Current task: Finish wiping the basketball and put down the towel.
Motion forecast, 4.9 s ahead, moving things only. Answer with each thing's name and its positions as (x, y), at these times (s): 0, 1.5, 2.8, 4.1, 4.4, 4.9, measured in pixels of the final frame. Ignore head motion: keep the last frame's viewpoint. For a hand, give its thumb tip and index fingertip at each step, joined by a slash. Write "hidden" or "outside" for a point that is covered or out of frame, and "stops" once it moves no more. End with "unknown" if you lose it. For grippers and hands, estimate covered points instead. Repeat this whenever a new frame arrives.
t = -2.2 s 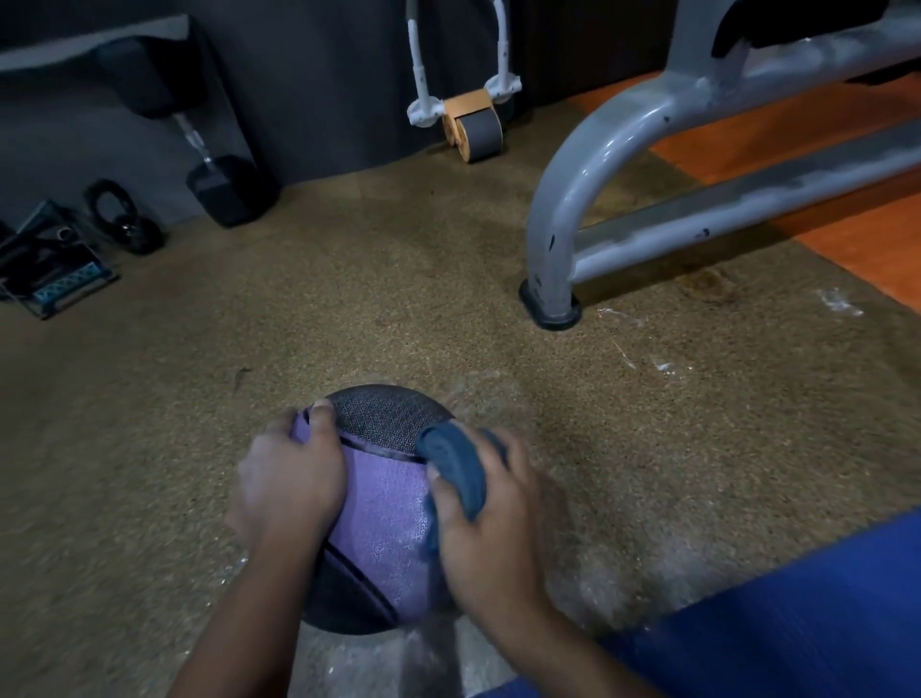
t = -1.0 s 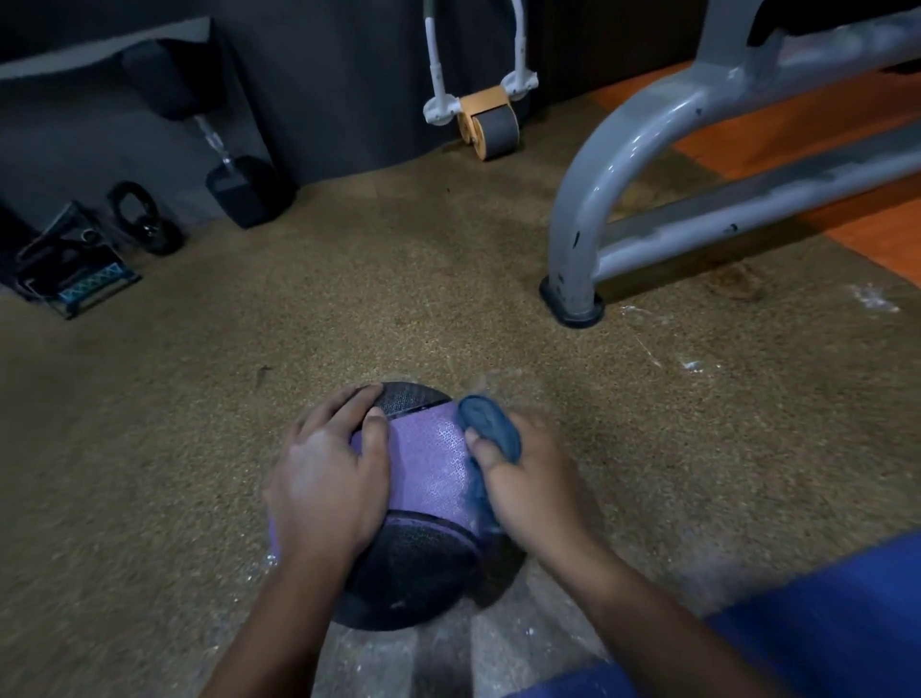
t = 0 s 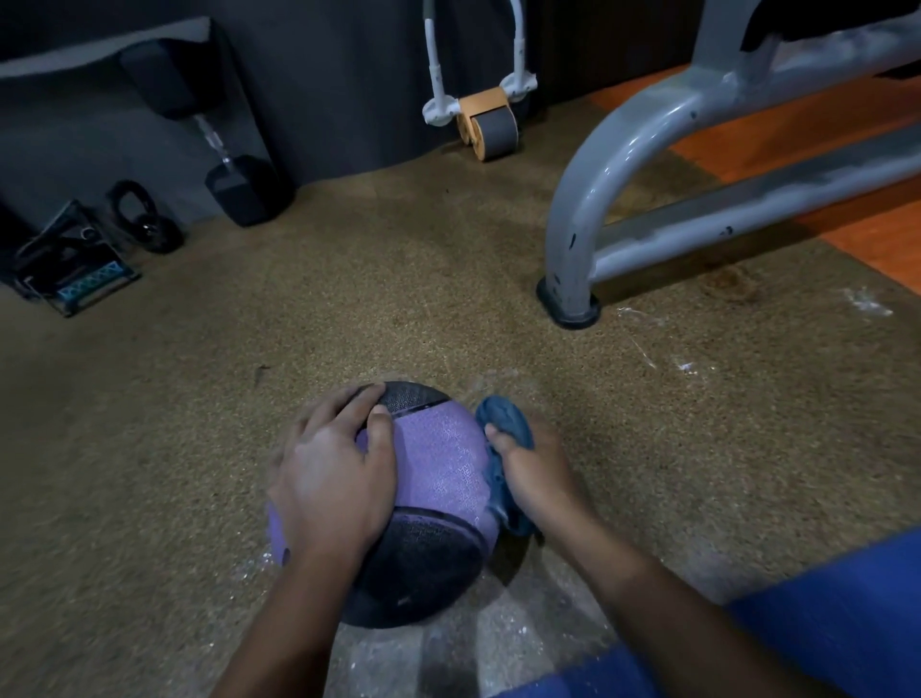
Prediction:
purple and black ball: (384, 504) (379, 505) (391, 514) (376, 519) (370, 518) (347, 524)
blue towel: (504, 453) (494, 452) (460, 409) (477, 460) (418, 478) (418, 446)
left hand: (374, 407)/(383, 382) (337, 408)/(342, 383) (404, 444)/(404, 398) (333, 430)/(350, 401) (320, 424)/(337, 397) (281, 437)/(295, 410)
right hand: (486, 424)/(482, 429) (472, 427)/(471, 433) (441, 393)/(440, 403) (462, 436)/(459, 439) (395, 490)/(406, 431) (399, 439)/(403, 428)

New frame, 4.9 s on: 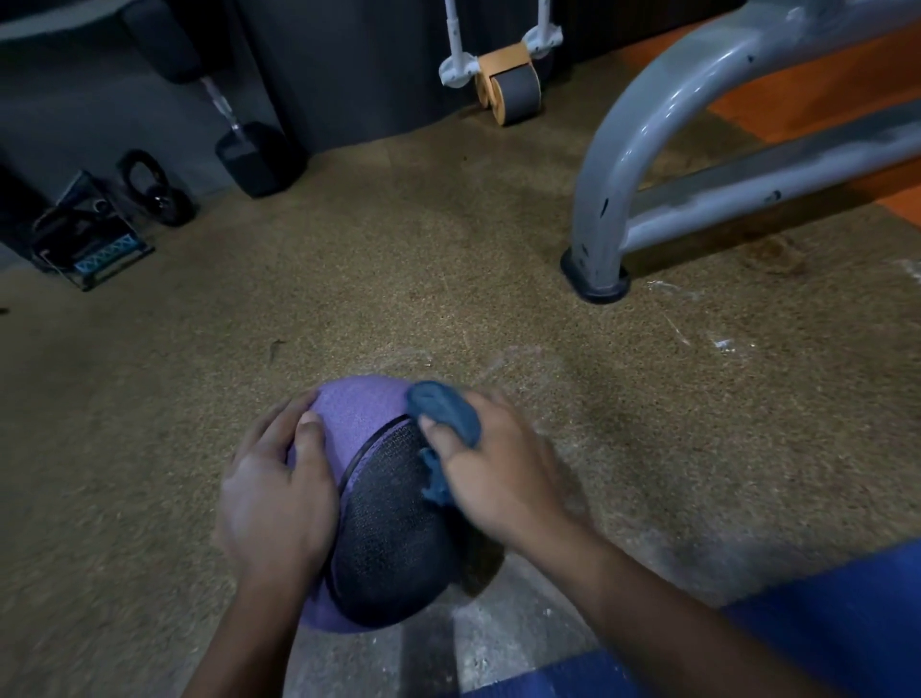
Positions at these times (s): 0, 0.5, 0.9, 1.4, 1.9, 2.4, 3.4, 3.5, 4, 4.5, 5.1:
purple and black ball: (368, 504) (376, 510) (413, 518) (458, 521) (454, 522) (458, 506) (432, 504) (432, 507) (434, 499) (427, 502) (427, 523)
blue towel: (442, 425) (511, 465) (546, 498) (549, 402) (498, 391) (512, 432) (486, 511) (540, 487) (483, 444) (448, 461) (533, 443)
left hand: (298, 414)/(312, 386) (342, 432)/(290, 393) (382, 428)/(348, 402) (443, 419)/(430, 387) (425, 424)/(424, 391) (422, 384)/(424, 367) (376, 384)/(383, 368) (378, 387)/(381, 367) (361, 384)/(365, 369) (363, 393)/(373, 375) (381, 425)/(387, 399)
right hand: (422, 418)/(425, 406) (480, 427)/(466, 452) (518, 456)/(499, 470) (522, 384)/(517, 378) (476, 383)/(480, 384) (492, 435)/(500, 391) (462, 535)/(470, 452) (525, 480)/(527, 440) (463, 446)/(473, 390) (423, 483)/(434, 404) (511, 424)/(507, 423)

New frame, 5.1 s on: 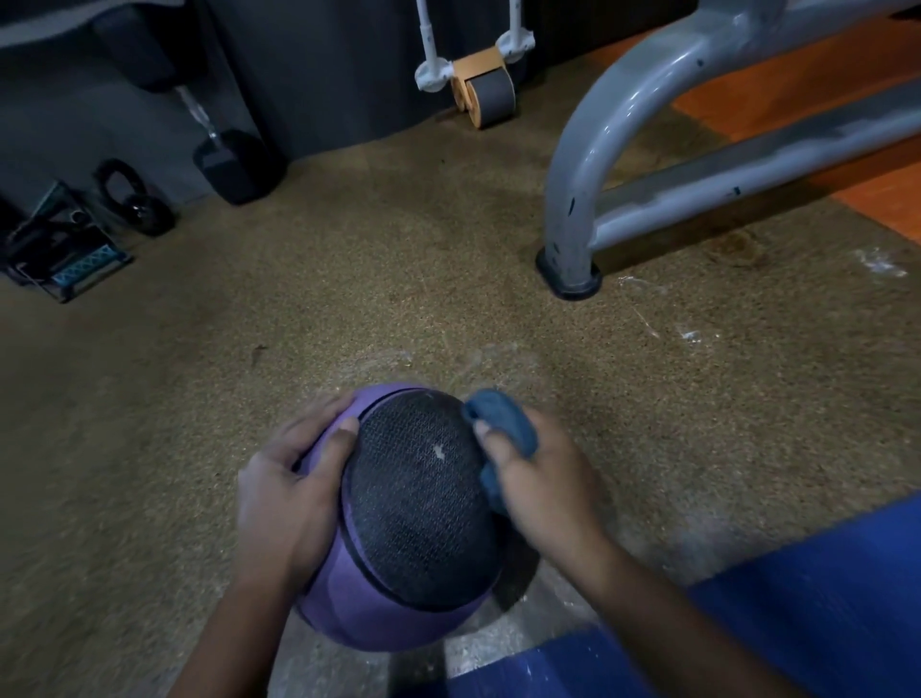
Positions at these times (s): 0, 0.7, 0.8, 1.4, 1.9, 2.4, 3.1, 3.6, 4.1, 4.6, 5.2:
purple and black ball: (399, 515) (396, 528) (394, 525) (405, 544) (391, 553) (370, 539) (365, 547) (362, 545) (359, 539) (359, 530) (350, 529)
blue towel: (499, 435) (495, 428) (493, 427) (515, 467) (500, 451) (478, 438) (392, 463) (419, 453) (475, 453) (397, 469) (420, 426)
left hand: (353, 423)/(358, 398) (377, 382)/(335, 388) (371, 386)/(335, 386) (380, 418)/(358, 399) (384, 444)/(384, 412) (388, 451)/(371, 415) (355, 477)/(348, 424) (368, 486)/(362, 428) (374, 426)/(318, 398) (371, 410)/(333, 387) (359, 410)/(324, 389)
right hand: (477, 418)/(475, 417) (474, 393)/(468, 410) (470, 393)/(468, 409) (488, 436)/(484, 446) (477, 425)/(475, 435) (459, 422)/(461, 423) (375, 458)/(381, 425) (398, 448)/(400, 421) (457, 423)/(451, 431) (387, 443)/(396, 398) (411, 396)/(413, 394)

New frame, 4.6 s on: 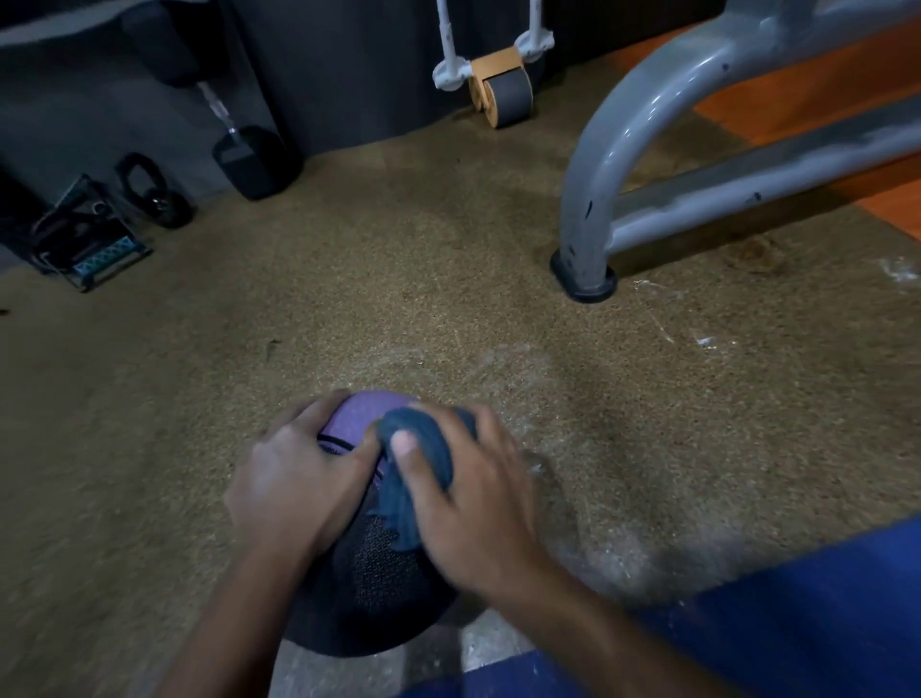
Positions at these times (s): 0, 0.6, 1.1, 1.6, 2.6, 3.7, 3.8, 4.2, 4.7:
purple and black ball: (374, 524) (365, 522) (351, 524) (346, 524) (344, 531) (329, 545) (334, 543) (333, 545) (330, 554)
blue towel: (413, 465) (435, 423) (402, 442) (401, 466) (450, 456) (432, 454) (445, 466) (397, 440) (332, 462)
left hand: (388, 405)/(351, 382) (376, 405)/(342, 384) (353, 415)/(336, 386) (346, 415)/(333, 386) (359, 425)/(305, 411) (320, 463)/(298, 422) (320, 458)/(301, 420) (320, 471)/(313, 427) (309, 485)/(309, 435)
right hand: (406, 439)/(413, 395) (427, 393)/(428, 391) (389, 413)/(400, 395) (390, 430)/(397, 411) (443, 413)/(431, 434) (417, 420)/(414, 432) (429, 431)/(424, 438) (383, 414)/(393, 428) (312, 440)/(329, 415)

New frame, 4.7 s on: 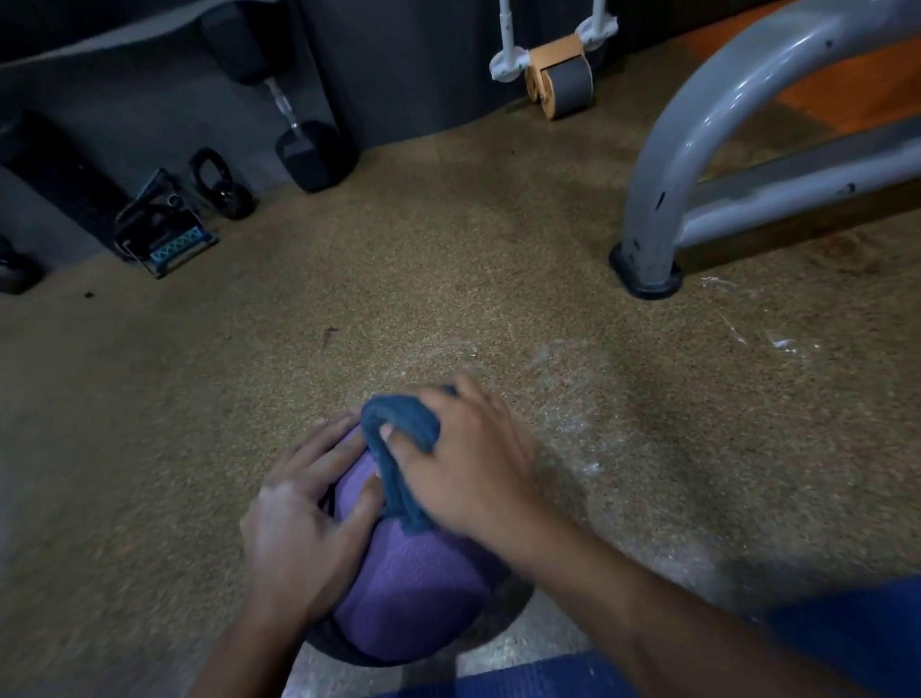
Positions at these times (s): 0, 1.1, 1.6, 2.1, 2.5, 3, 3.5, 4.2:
purple and black ball: (400, 535) (459, 472) (449, 486) (453, 494) (449, 497) (447, 501) (443, 506) (437, 497)
blue towel: (401, 446) (573, 435) (574, 438) (522, 403) (500, 453) (544, 429) (539, 449) (535, 427)
left hand: (382, 467)/(379, 419) (392, 448)/(374, 401) (450, 357)/(440, 349) (420, 382)/(409, 363) (431, 382)/(419, 366) (423, 386)/(421, 368) (399, 397)/(399, 377) (478, 399)/(441, 359)
right hand: (386, 423)/(398, 401) (543, 391)/(539, 395) (559, 443)/(576, 394) (503, 413)/(507, 370) (474, 475)/(472, 403) (538, 429)/(531, 388) (535, 431)/(515, 416) (532, 409)/(517, 390)

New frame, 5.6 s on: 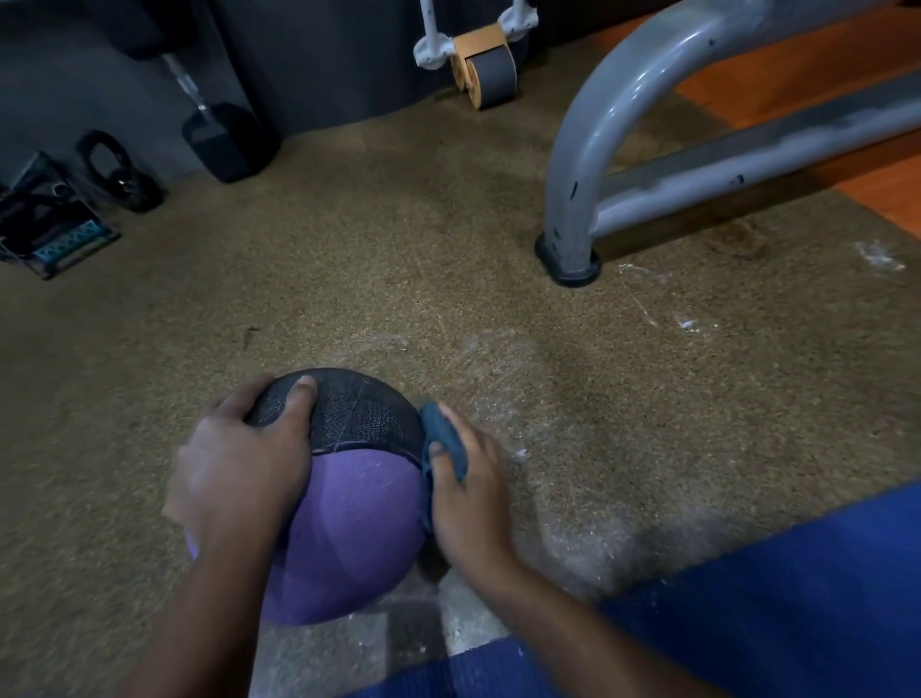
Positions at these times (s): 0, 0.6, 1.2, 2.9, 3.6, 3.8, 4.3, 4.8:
purple and black ball: (317, 495) (315, 492) (313, 496) (366, 520) (397, 479) (396, 481) (407, 489) (418, 481)
blue towel: (439, 449) (428, 417) (431, 437) (491, 534) (429, 442) (472, 376) (426, 407) (446, 416)
left hand: (300, 369)/(272, 367) (307, 367)/(270, 364) (298, 371)/(267, 366) (281, 431)/(292, 419) (352, 424)/(329, 380) (356, 423)/(329, 386) (393, 446)/(361, 396) (431, 452)/(331, 352)
right hand: (434, 437)/(436, 399) (421, 422)/(425, 375) (428, 424)/(430, 388) (471, 439)/(447, 430) (383, 476)/(368, 406) (467, 361)/(446, 337) (403, 428)/(381, 381) (430, 439)/(404, 381)

